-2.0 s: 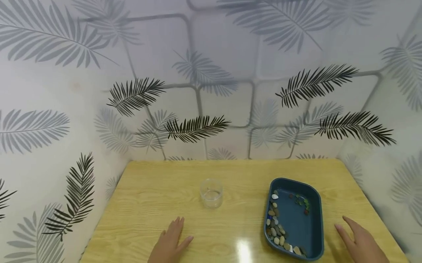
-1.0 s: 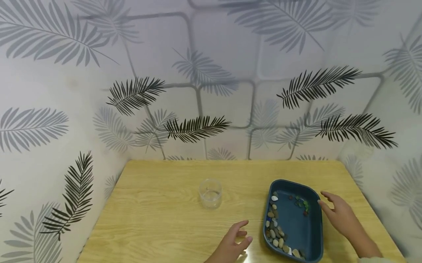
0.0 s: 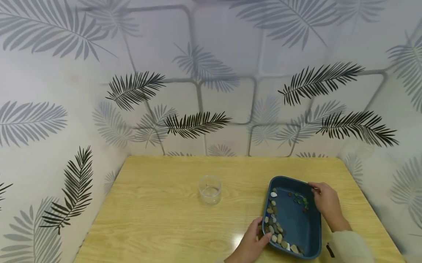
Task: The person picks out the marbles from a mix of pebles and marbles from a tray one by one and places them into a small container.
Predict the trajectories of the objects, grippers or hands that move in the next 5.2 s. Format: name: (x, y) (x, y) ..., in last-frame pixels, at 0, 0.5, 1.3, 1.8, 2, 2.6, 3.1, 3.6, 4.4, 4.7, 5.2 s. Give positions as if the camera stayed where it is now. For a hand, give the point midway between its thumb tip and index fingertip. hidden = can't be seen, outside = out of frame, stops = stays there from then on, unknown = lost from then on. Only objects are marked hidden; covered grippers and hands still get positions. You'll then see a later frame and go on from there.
dark blue plastic tray: (292, 218) (288, 218) (271, 219) (257, 222) (252, 223) (246, 231) (235, 235) (224, 234) stops
left hand: (264, 217) (259, 216) (238, 211) (223, 207) (218, 206) (213, 206) (205, 205) (197, 200) (196, 200) (196, 200) (192, 208)
right hand: (304, 182) (306, 186) (297, 194) (289, 204) (285, 207) (274, 201) (263, 203) (255, 205) stops

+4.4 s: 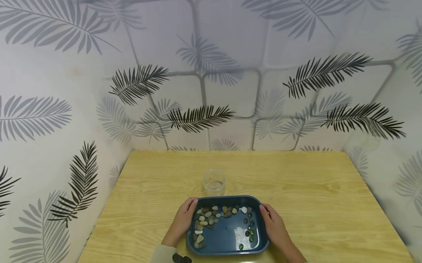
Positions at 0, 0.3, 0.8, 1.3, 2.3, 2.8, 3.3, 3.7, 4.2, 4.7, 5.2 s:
left hand: (201, 194) (200, 194) (197, 202) (194, 205) (195, 204) (194, 195) (226, 216) (242, 231) (245, 235) stops
right hand: (257, 199) (257, 199) (257, 199) (257, 199) (260, 208) stops

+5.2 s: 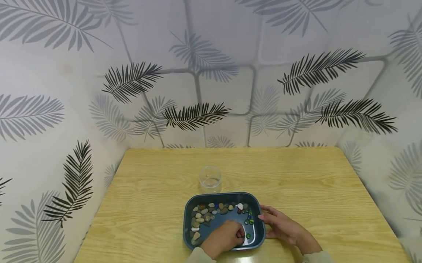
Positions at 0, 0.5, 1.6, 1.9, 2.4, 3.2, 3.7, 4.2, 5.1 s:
green glass marble: (243, 239) hidden (217, 193) (210, 184) (208, 180) (210, 181) hidden hidden hidden

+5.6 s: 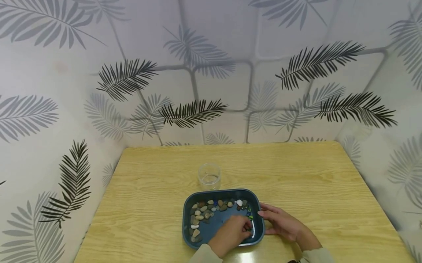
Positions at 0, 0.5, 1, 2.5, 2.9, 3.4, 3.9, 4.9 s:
green glass marble: (250, 232) hidden hidden (235, 207) (225, 196) (213, 185) (207, 179) hidden
left hand: (251, 224) (249, 226) (248, 226) (234, 202) (226, 192) (214, 181) (210, 176) (218, 177)

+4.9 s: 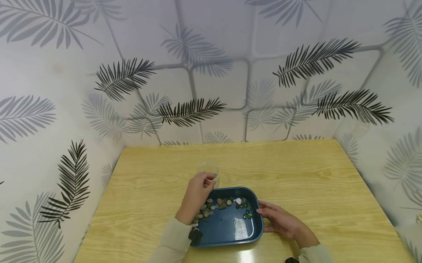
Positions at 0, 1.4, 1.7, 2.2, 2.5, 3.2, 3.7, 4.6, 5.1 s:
green glass marble: (245, 216) (245, 216) (245, 216) (245, 216) (245, 219) (250, 226) (251, 228) (251, 225) (246, 217)
left hand: (216, 176) (240, 207) (242, 208) (243, 211) (244, 213) (250, 218) (251, 221) (251, 218) (244, 210)

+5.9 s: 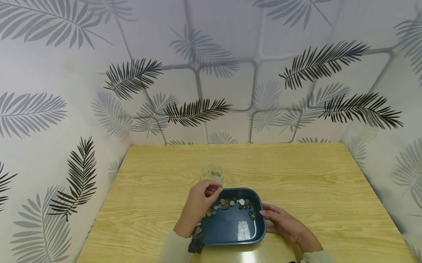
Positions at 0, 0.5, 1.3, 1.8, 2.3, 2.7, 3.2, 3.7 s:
green glass marble: (221, 188) (210, 176) hidden hidden hidden hidden (209, 174) (209, 174)
left hand: (221, 184) (212, 174) (217, 169) (218, 168) (216, 168) (219, 170) (237, 188) (248, 203)

